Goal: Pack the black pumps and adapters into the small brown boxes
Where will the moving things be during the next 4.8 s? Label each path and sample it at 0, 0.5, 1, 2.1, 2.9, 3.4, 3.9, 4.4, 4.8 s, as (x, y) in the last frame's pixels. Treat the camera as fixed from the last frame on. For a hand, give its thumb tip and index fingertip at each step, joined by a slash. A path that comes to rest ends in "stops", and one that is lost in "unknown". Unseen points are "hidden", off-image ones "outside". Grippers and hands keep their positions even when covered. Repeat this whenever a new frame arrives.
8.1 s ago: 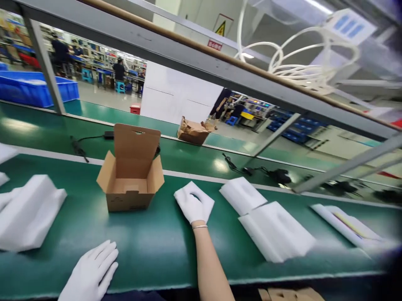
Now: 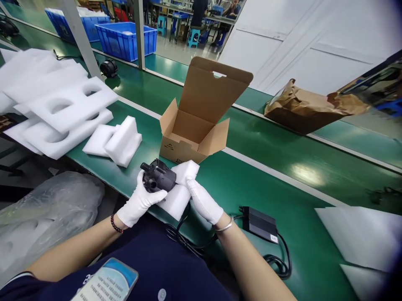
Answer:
black pump: (159, 176) (155, 173) (155, 175) (154, 173) (151, 173) (151, 173) (160, 181) stops
white foam end piece: (179, 190) (183, 176) (181, 177) (180, 176) (178, 176) (178, 176) (181, 183) (183, 184) (181, 190)
white foam end piece: (124, 140) (124, 140) (129, 130) (149, 146) (135, 166) (138, 170) (141, 173) (141, 182) (141, 182)
right hand: (188, 176)/(175, 171) (150, 189)/(147, 187) (150, 186)/(148, 187) (148, 184)/(147, 185) (146, 182)/(145, 182) (144, 179)/(147, 180) (180, 179)/(181, 183) (221, 234)/(213, 241) (195, 170)/(189, 161)

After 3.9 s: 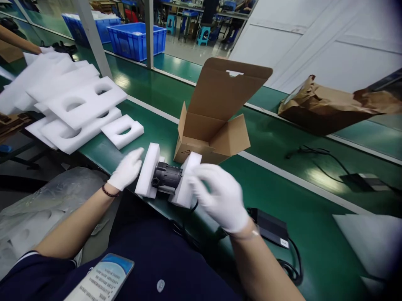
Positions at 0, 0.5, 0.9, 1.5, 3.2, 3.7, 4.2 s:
black pump: (166, 178) (167, 178) (168, 178) (168, 178) (243, 116) (219, 126) (206, 128)
white foam end piece: (187, 180) (189, 181) (188, 187) (187, 184) hidden hidden (223, 124)
white foam end piece: (148, 170) (149, 177) (149, 177) (149, 177) (208, 104) (202, 119) (191, 124)
left hand: (144, 157)/(146, 148) (194, 200)/(193, 170) (203, 142)/(196, 160) (190, 161)/(194, 156) (193, 129)/(197, 110) (193, 125)/(194, 108) (191, 126)/(195, 126)
right hand: (186, 176)/(188, 181) (227, 233)/(219, 239) (202, 167)/(197, 158) (201, 151)/(196, 159) unknown

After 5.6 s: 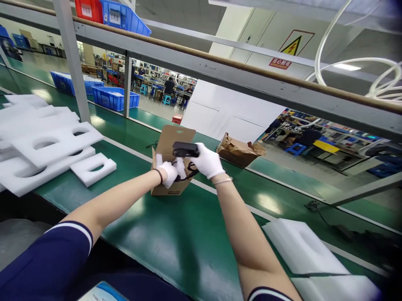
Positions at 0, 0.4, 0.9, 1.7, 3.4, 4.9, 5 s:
small brown cardboard box: (172, 171) (172, 171) (172, 171) (172, 171) (172, 171) (184, 178) (187, 177)
black power adapter with cable: (187, 150) (169, 162) (172, 166) (179, 174) (174, 177) (177, 185) (177, 185)
left hand: (171, 188)/(175, 176) (172, 190)/(176, 186) (173, 188)/(174, 186) (169, 184)/(173, 187) (166, 181)/(170, 177) (172, 178)/(157, 161) (171, 175)/(162, 162)
right hand: (187, 155)/(192, 147) (171, 162)/(169, 160) unknown

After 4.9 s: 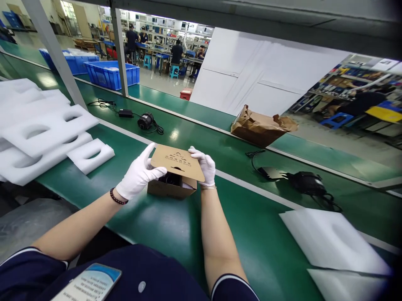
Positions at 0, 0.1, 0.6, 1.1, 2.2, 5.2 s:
small brown cardboard box: (174, 173) (174, 174) (173, 174) (171, 174) (169, 176) (115, 104)
left hand: (166, 169)/(152, 148) (164, 166)/(157, 150) (161, 177)/(156, 162) (159, 197)/(160, 175) (161, 199)/(155, 183) (110, 137)/(148, 137)
right hand: (204, 157)/(189, 156) (212, 170)/(192, 160) (185, 185)/(187, 170) (179, 196)/(186, 181) (165, 204)/(171, 199) (242, 144)/(235, 137)

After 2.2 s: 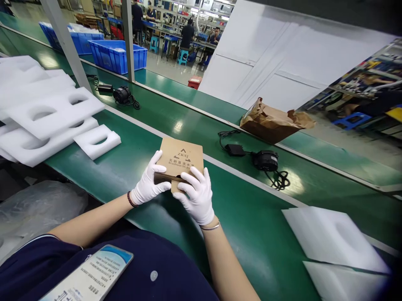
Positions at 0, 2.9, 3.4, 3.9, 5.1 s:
small brown cardboard box: (180, 165) (133, 77) stops
small brown cardboard box: hidden (171, 187) (188, 205) (177, 208) (161, 159)
left hand: (170, 186)/(164, 170) (123, 118)/(161, 122) (155, 144)/(151, 120) unknown
right hand: (173, 191)/(179, 187) (267, 135)/(256, 127) unknown

